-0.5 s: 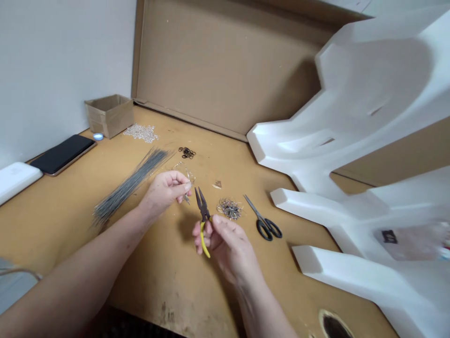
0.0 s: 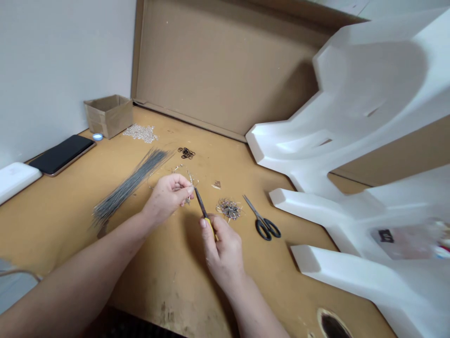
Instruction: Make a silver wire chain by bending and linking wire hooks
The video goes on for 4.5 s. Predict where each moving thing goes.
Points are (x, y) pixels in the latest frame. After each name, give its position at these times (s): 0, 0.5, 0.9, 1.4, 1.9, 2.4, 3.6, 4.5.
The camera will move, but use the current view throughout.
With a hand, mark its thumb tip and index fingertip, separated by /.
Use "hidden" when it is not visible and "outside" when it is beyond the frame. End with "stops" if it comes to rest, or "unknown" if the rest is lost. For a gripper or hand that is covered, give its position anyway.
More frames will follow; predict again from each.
yellow-handled needle-nose pliers: (205, 216) (206, 216) (208, 216) (215, 219) (230, 233) (224, 215) (204, 213) (203, 215)
silver wire chain: (186, 179) (186, 180) (187, 180) (193, 191) (207, 212) (194, 185) (181, 172) (182, 173)
left hand: (194, 189)/(190, 190) (194, 189)/(191, 193) (196, 190)/(192, 193) (199, 199)/(189, 200) (206, 227)/(198, 225) (203, 194)/(194, 196) (187, 186)/(190, 190) (187, 188)/(191, 194)
right hand: (203, 220)/(200, 229) (203, 220)/(203, 232) (204, 220)/(203, 232) (214, 226)/(213, 233) (233, 239)/(233, 245) (224, 223)/(224, 233) (204, 221)/(203, 233) (203, 221)/(207, 241)

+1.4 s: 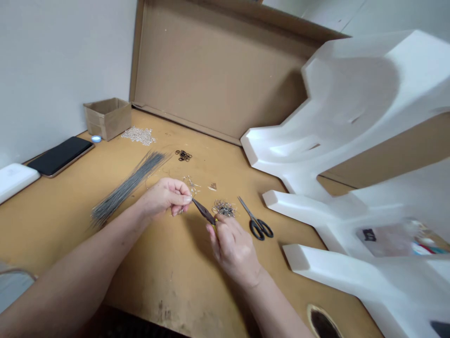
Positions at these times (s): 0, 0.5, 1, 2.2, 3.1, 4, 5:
yellow-handled needle-nose pliers: (210, 219) (224, 232) (219, 215) (200, 213) (200, 215) (201, 216) (204, 216)
silver wire chain: (190, 192) (203, 212) (191, 186) (178, 174) (179, 175) (182, 176) (187, 179)
left hand: (195, 199)/(186, 201) (202, 226)/(194, 224) (199, 195)/(191, 196) (184, 187)/(187, 191) (184, 189)/(188, 195) (188, 192)/(188, 196) (193, 192)/(192, 197)
right hand: (210, 225)/(209, 233) (227, 238)/(227, 243) (219, 222)/(219, 232) (200, 221)/(199, 233) (199, 220)/(203, 239) (201, 223)/(201, 238) (203, 222)/(203, 237)

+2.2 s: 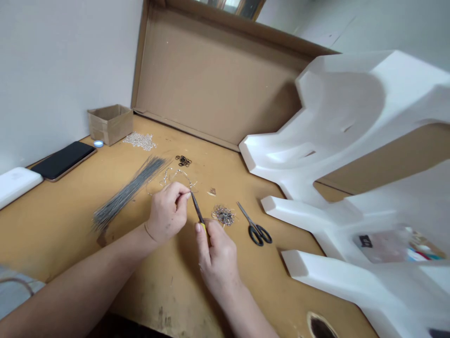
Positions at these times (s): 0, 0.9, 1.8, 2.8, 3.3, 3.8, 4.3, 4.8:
yellow-handled needle-nose pliers: (200, 218) (200, 220) (201, 221) (204, 221) (203, 222) (202, 223) (205, 235) (215, 224)
silver wire chain: (179, 179) (180, 180) (183, 182) (188, 184) (187, 191) (186, 203) (186, 230) (190, 194)
left hand: (185, 192)/(187, 196) (185, 194)/(188, 200) (188, 197)/(189, 202) (193, 197)/(193, 202) (193, 193)/(190, 205) (189, 199)/(186, 205) (191, 222)/(184, 223) (196, 202)/(192, 201)
right hand: (200, 226)/(199, 238) (199, 225)/(203, 244) (201, 228)/(201, 243) (203, 227)/(203, 242) (202, 227)/(202, 241) (200, 229)/(200, 237) (206, 240)/(207, 249) (214, 230)/(212, 235)

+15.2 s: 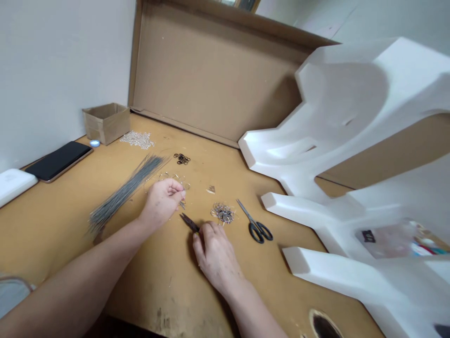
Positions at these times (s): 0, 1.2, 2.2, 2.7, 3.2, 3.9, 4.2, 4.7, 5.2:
silver wire chain: (177, 186) (188, 194) (192, 197) (193, 196) (194, 203) (189, 213) (186, 217) (183, 216) (182, 215)
left hand: (184, 193)/(183, 192) (193, 211)/(196, 208) (193, 212)/(195, 203) (190, 212)/(195, 207) (187, 218)/(196, 219) (194, 197)/(189, 190) (190, 192)/(187, 198) (190, 188)/(187, 198) (192, 188)/(189, 198)
right hand: (197, 231)/(196, 238) (201, 204)/(201, 213) (203, 207)/(201, 217) (207, 201)/(206, 203) (201, 207)/(203, 212) (201, 210)/(201, 214) (198, 213)/(199, 216) stops

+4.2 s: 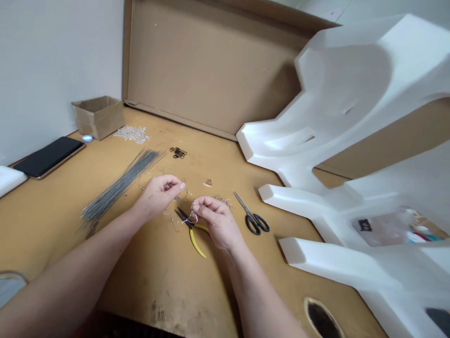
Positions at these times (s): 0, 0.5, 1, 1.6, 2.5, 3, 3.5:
silver wire chain: (181, 210) (178, 209) (177, 209) (176, 208) (173, 209) stops
left hand: (185, 185)/(183, 191) (185, 181)/(183, 191) (187, 181)/(184, 191) (184, 179)/(184, 190) (186, 179)/(183, 191) (178, 173)/(178, 187) (173, 159)/(175, 173)
right hand: (193, 206)/(194, 209) (191, 205)/(193, 208) (191, 205)/(193, 207) (190, 204)/(192, 206) (187, 207)/(189, 208) stops

